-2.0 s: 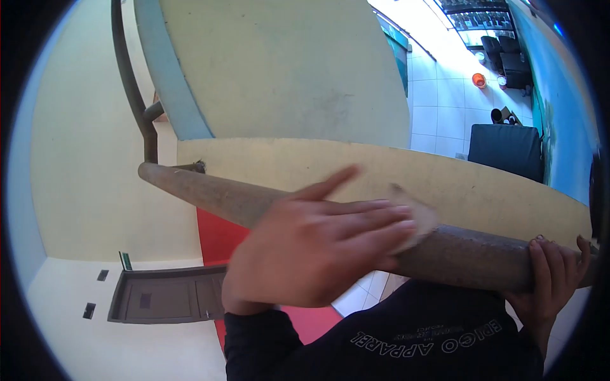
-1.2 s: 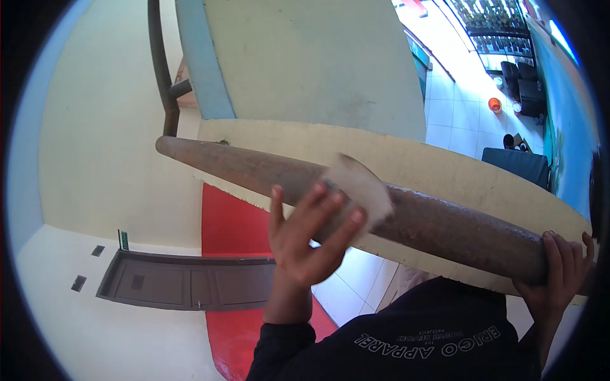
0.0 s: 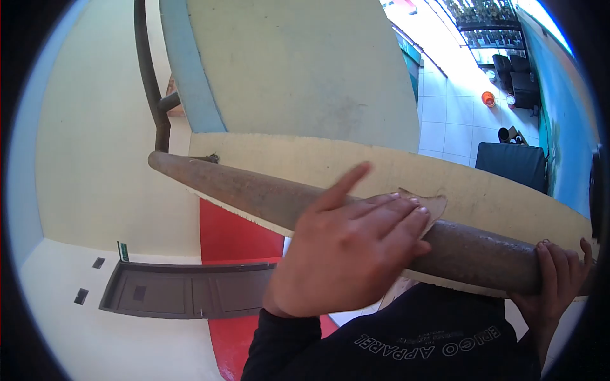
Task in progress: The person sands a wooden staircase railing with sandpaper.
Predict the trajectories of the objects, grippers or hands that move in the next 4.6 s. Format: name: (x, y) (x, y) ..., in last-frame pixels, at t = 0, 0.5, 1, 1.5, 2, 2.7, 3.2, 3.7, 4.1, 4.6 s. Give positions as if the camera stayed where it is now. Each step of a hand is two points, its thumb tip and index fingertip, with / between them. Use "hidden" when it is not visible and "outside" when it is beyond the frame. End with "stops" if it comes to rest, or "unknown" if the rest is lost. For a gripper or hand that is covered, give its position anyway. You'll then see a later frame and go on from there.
brown sandpaper piece: (425, 208) (282, 174) (221, 158) (304, 174) (258, 178) (402, 201) (383, 212) (269, 166) (214, 147) (222, 124)
left hand: (410, 235)/(419, 214) (293, 201)/(294, 181) (218, 167)/(226, 160) (275, 192)/(286, 178) (240, 194)/(251, 177) (387, 238)/(397, 205) (370, 257)/(389, 214) (261, 191)/(275, 170) (205, 174)/(206, 152) (205, 139)/(205, 127)

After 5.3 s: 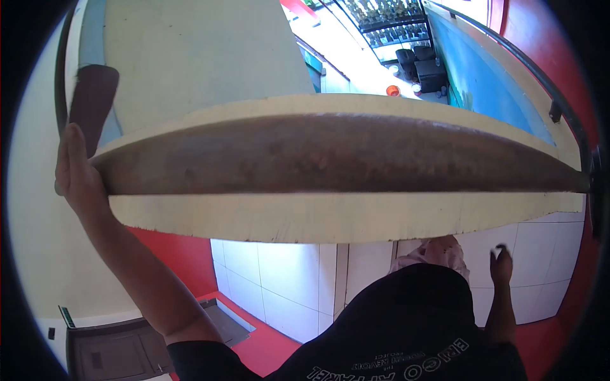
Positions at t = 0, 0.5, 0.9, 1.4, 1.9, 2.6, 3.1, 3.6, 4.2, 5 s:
brown sandpaper piece: (93, 103) (182, 284) (251, 330) (353, 350) (375, 350) (371, 282) (237, 273) (88, 165) (97, 146) (100, 148)
left hand: (75, 133)/(66, 128) (186, 314)/(165, 308) (242, 341)/(242, 330) (342, 349)/(337, 342) (356, 348)/(360, 337) (355, 277)/(351, 264) (244, 295)/(237, 299) (84, 190)/(84, 163) (89, 175)/(98, 152) (94, 166)/(102, 143)
right hand: (493, 253)/(499, 248) (473, 247)/(474, 242) (433, 252)/(435, 242) (361, 355)/(363, 350) (383, 351)/(390, 347) (463, 269)/(465, 268) (518, 227)/(541, 211) (420, 191)/(467, 115) (421, 193)/(474, 122) (430, 198)/(473, 117)

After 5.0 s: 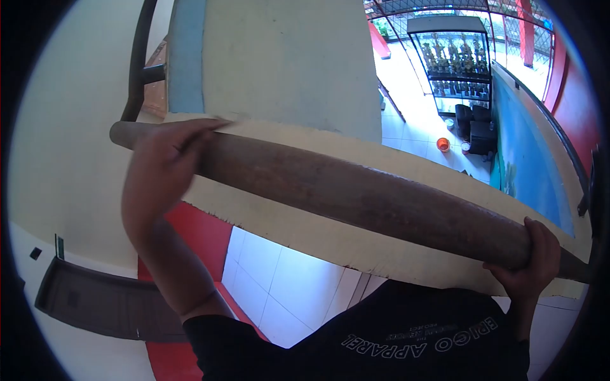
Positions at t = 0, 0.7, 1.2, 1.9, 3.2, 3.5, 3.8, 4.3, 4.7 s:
brown sandpaper piece: (219, 125) (295, 140) (459, 191) (488, 198) (319, 186) (194, 159) (177, 140) (184, 122) (188, 147)
left hand: (205, 141)/(222, 120) (279, 140)/(300, 129) (431, 218)/(452, 195) (462, 236)/(482, 202) (316, 217)/(331, 182) (246, 195)/(231, 166) (197, 172)/(195, 144) (186, 149)/(193, 125) (222, 186)/(206, 158)

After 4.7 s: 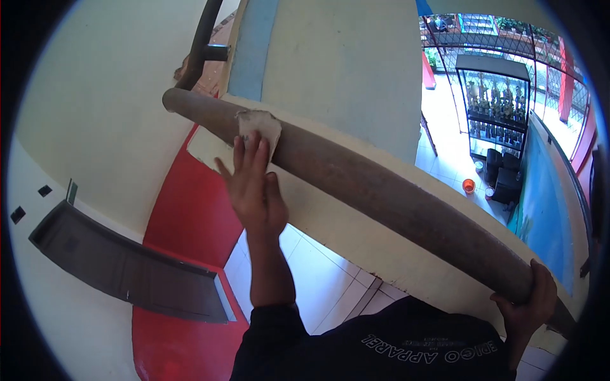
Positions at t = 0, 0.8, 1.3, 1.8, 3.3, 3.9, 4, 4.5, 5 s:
brown sandpaper piece: (259, 130) (402, 217) (360, 212) (415, 232) (405, 189) (460, 211) (474, 228) (490, 243) (517, 250)
left hand: (282, 174)/(275, 145) (389, 251)/(396, 229) (363, 242)/(356, 228) (398, 265)/(399, 274) (438, 235)/(393, 172) (462, 249)/(467, 204) (470, 268)/(479, 224) (492, 280)/(485, 239) (517, 287)/(520, 252)

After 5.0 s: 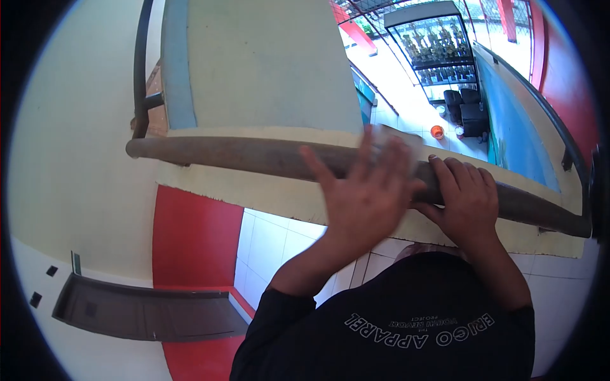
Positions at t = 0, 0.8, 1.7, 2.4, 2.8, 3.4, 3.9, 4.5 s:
brown sandpaper piece: (393, 150) (415, 188) (299, 146) (349, 162) (318, 148) (306, 163) (340, 189) (331, 162)
left hand: (416, 184)/(401, 151) (239, 164)/(220, 149) (227, 128)/(222, 119) (205, 150)/(213, 142) (208, 149)/(215, 140) (208, 145)/(214, 138) (213, 141)/(219, 137) (214, 139)/(222, 135)
right hand: (420, 201)/(437, 160) (423, 208)/(413, 180) (283, 184)/(322, 148) (306, 118)/(355, 124) (291, 134)/(317, 134) (252, 95)/(297, 135) (280, 119)/(329, 154) (279, 76)/(305, 137)

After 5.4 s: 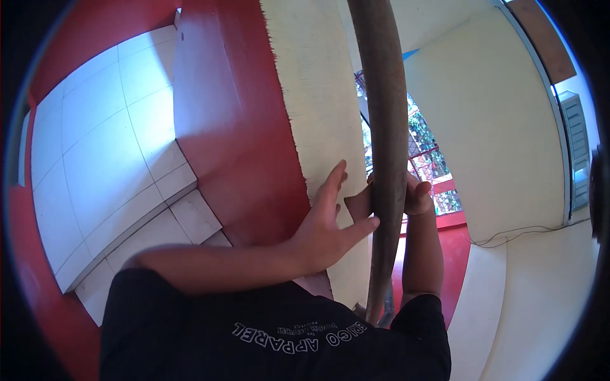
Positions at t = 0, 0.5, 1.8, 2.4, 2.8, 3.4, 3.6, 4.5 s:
brown sandpaper piece: (359, 203) hidden (370, 73) (341, 12) (350, 18) outside (364, 37) outside
left hand: (365, 212)/(338, 166) (370, 124)/(382, 126) (386, 100)/(370, 63) (353, 39)/(345, 24) (372, 43)/(364, 20) (369, 31)/(360, 5) (368, 65)/(368, 35) (364, 18)/outside
right hand: (429, 185)/(376, 162) (416, 211)/(433, 158) (361, 208)/(409, 177) stops

